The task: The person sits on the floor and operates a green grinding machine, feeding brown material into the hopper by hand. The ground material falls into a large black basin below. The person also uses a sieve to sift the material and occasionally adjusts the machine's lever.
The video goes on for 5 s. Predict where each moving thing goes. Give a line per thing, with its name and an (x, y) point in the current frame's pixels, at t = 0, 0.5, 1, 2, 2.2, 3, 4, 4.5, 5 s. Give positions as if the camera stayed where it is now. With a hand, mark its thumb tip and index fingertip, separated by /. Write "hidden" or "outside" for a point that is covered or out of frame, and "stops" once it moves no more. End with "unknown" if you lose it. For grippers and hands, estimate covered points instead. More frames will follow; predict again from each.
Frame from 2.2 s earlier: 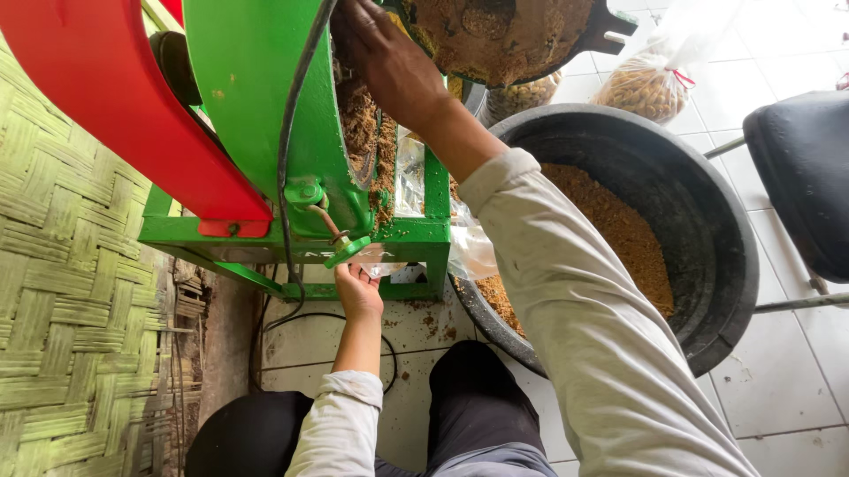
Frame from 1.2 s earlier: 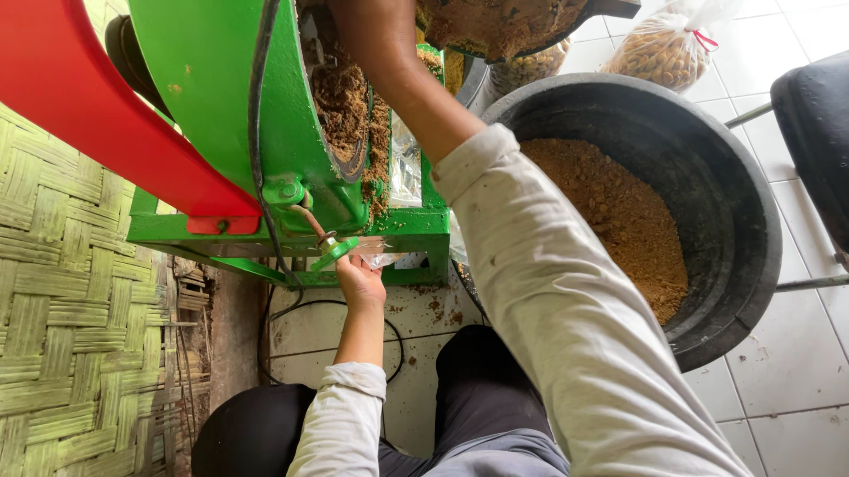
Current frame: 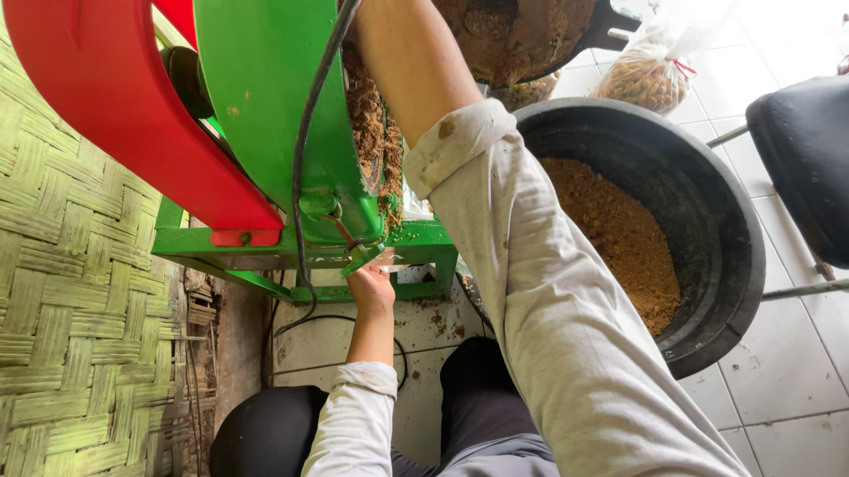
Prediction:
clear plastic bag: (414, 201) (415, 189) (474, 223) (407, 198) (407, 200) (413, 193) (462, 239) (466, 242) (408, 199)

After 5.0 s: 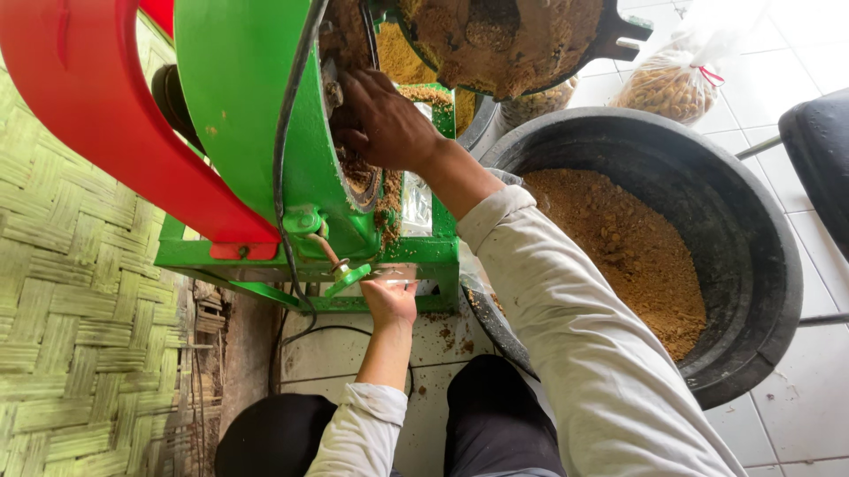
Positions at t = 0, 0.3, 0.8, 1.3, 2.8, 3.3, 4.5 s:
clear plastic bag: (419, 209) (425, 214) (467, 246) (481, 243) (481, 228) (476, 233) (479, 241)
left hand: (358, 269)/(381, 251) (354, 268)/(381, 251) (353, 262)/(380, 242) (356, 263)/(380, 246) (349, 258)/(379, 236) (346, 255)/(376, 232) (362, 258)/(386, 241)
right hand: (347, 137)/(343, 72) (350, 131)/(352, 79) (348, 131)/(345, 99) (357, 73)/(332, 36) (356, 61)/(327, 41) (351, 81)/(320, 36) (361, 134)/(348, 98)

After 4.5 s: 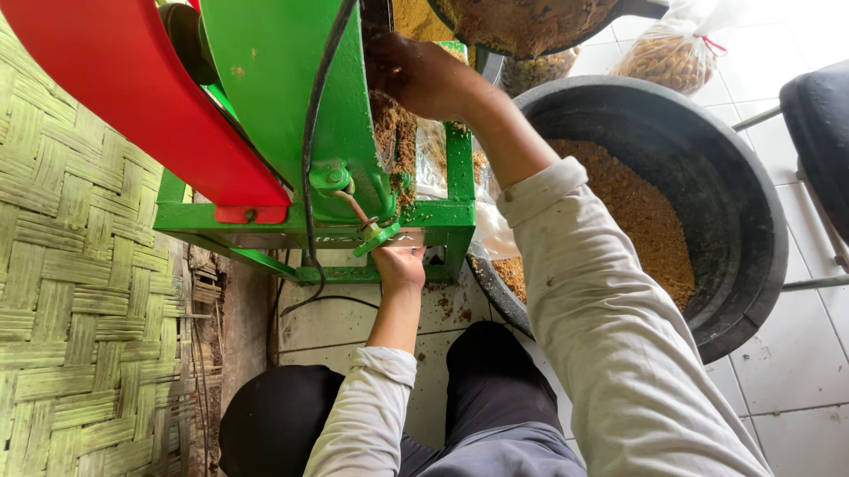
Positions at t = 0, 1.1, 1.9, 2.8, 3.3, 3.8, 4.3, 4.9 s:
left hand: (367, 228)/(390, 212) (385, 233)/(398, 219) (383, 229)/(399, 214) (387, 237)/(401, 225) (390, 275)/(386, 294) (353, 323)/(354, 312) unknown
right hand: (375, 93)/(361, 55) (366, 125)/(363, 83) (362, 111)/(358, 87) (602, 179)/(592, 185) (601, 242)/(599, 239) (615, 269)/(617, 257) (608, 312)/(616, 315) (593, 303)/(595, 288)

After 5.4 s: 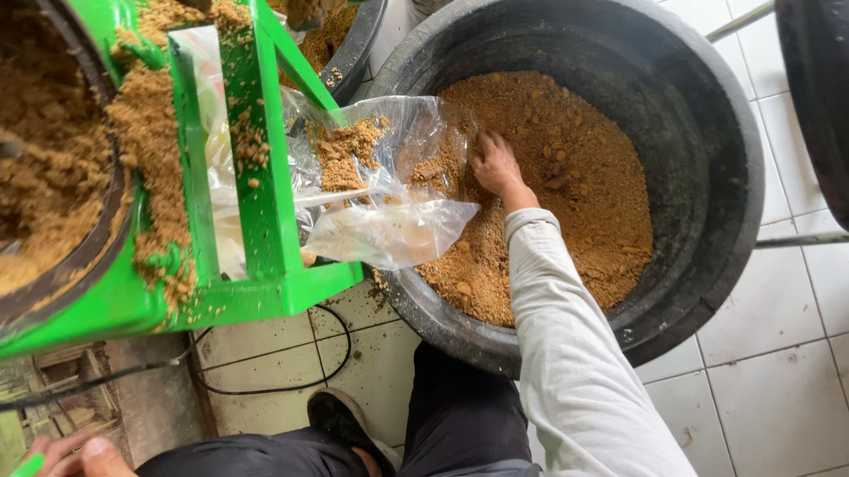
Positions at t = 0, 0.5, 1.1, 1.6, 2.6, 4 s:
left hand: (110, 431)/(73, 434) (156, 398)/(110, 399) outside outside outside (6, 272)/outside
right hand: (471, 161)/(485, 134) (491, 234)/(501, 220) (577, 228)/(570, 220) (502, 263)/(508, 233) (485, 245)/(508, 247) (501, 289)/(528, 268)

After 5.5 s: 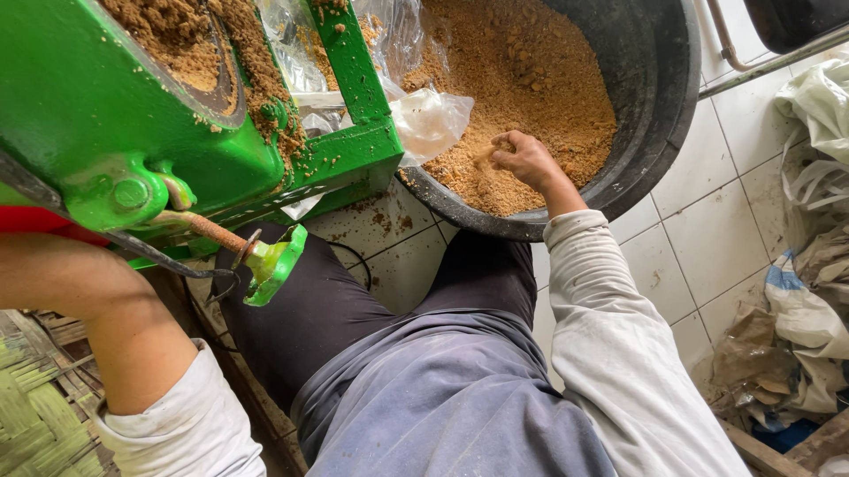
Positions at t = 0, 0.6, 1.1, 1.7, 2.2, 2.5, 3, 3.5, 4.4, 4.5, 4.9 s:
left hand: (49, 213)/(30, 207) (44, 212)/(39, 204) outside outside outside outside outside outside outside outside outside
right hand: (493, 153)/(495, 146) (465, 178)/(466, 170) (509, 146)/(513, 136) (311, 7)/outside outside/(38, 4) outside outside outside outside outside outside

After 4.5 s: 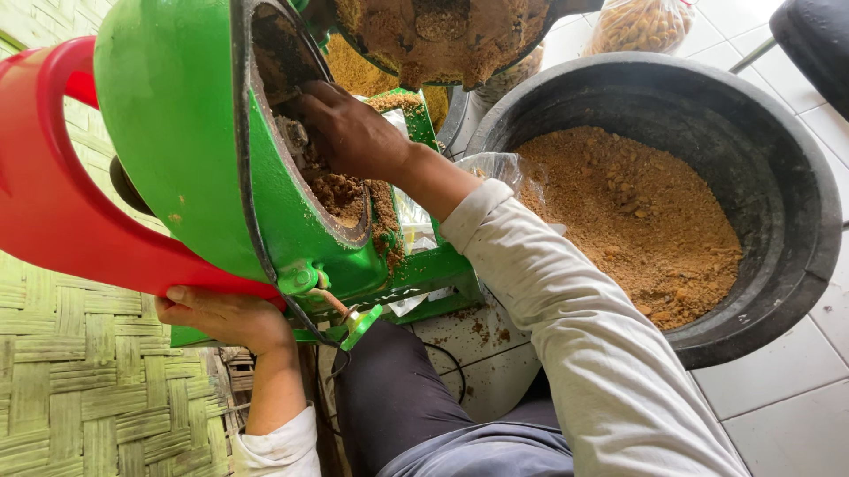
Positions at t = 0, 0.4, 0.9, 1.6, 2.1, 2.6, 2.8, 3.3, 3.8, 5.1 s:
clear plastic bag: (494, 171) (494, 171) (494, 171) (494, 171) (494, 171) (494, 171) (494, 171) (494, 171) (477, 226) (478, 243)
thin metal spoon: hidden hidden hidden hidden hidden hidden hidden (481, 224) hidden (507, 252)
left hand: (173, 296)/(169, 280) (173, 297)/(169, 281) (173, 299)/(171, 285) (174, 300)/(172, 286) (175, 303)/(174, 287) (177, 302)/(175, 288) (177, 301)/(173, 289) (194, 312)/(170, 299) (447, 297)/(449, 302) (436, 306)/(430, 304)
right hand: (312, 130)/(287, 106) (318, 137)/(310, 120) (311, 131)/(305, 107) (306, 112)/(272, 100) (304, 118)/(300, 118) (309, 121)/(305, 115) (312, 128)/(302, 113) (474, 232)/(469, 216) (464, 259)/(459, 248) (486, 266)/(498, 265)

